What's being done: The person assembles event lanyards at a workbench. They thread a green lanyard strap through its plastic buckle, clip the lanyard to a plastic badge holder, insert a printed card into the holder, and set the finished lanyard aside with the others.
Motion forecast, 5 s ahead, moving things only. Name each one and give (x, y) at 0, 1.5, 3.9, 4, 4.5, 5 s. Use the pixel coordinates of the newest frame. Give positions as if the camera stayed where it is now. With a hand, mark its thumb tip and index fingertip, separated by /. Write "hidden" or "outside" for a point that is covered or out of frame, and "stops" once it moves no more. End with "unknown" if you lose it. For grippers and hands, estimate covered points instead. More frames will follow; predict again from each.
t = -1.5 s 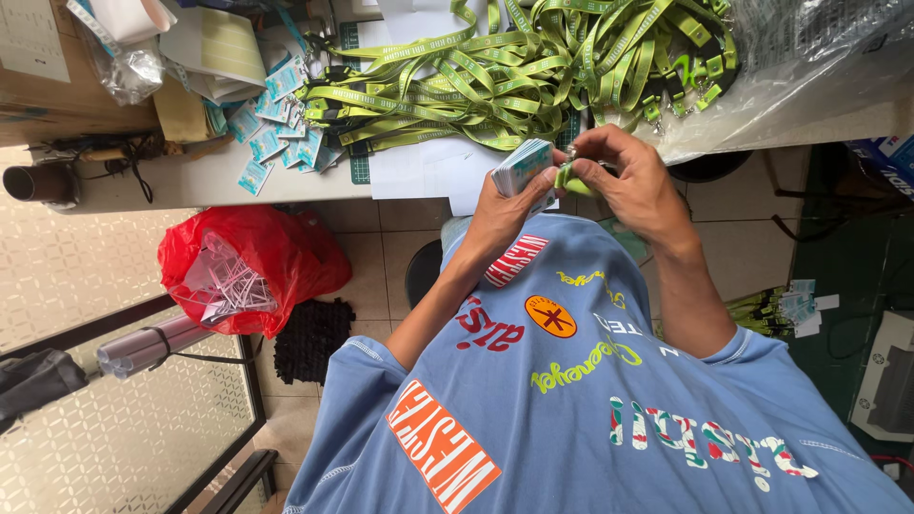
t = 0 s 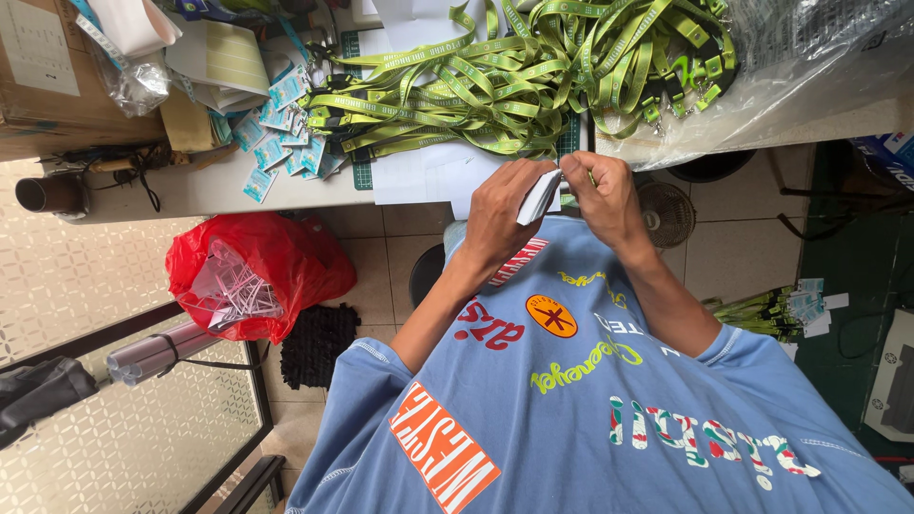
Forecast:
stack of blue and white printed cards: (540, 196) (512, 164) (510, 160) (507, 153) (523, 173) (540, 177)
green lanyard with metal clip: hidden hidden (890, 93) (848, 171) (571, 149) hidden
left hand: (544, 197)/(552, 167) (497, 157)/(506, 153) (506, 160)/(518, 135) (508, 154)/(512, 127) (529, 171)/(527, 149) (553, 184)/(558, 162)
right hand: (568, 159)/(577, 188) (562, 159)/(561, 166) (870, 134)/(847, 127) (757, 134)/(738, 132) (574, 152)/(563, 151) (586, 142)/(559, 159)

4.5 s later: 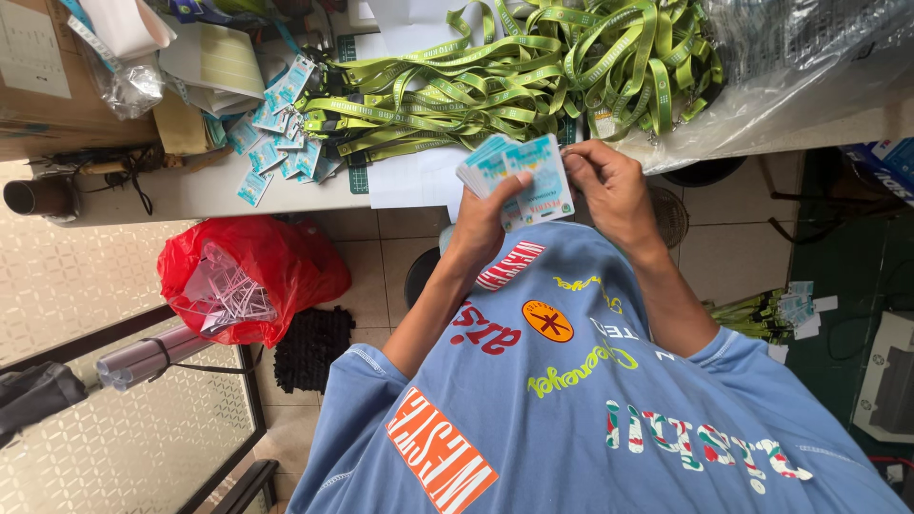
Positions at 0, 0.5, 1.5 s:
left hand: (525, 176)/(523, 154) (548, 189)/(553, 167) (506, 165)/(512, 163)
right hand: (570, 158)/(559, 157) (581, 147)/(554, 164) (557, 157)/(547, 173)

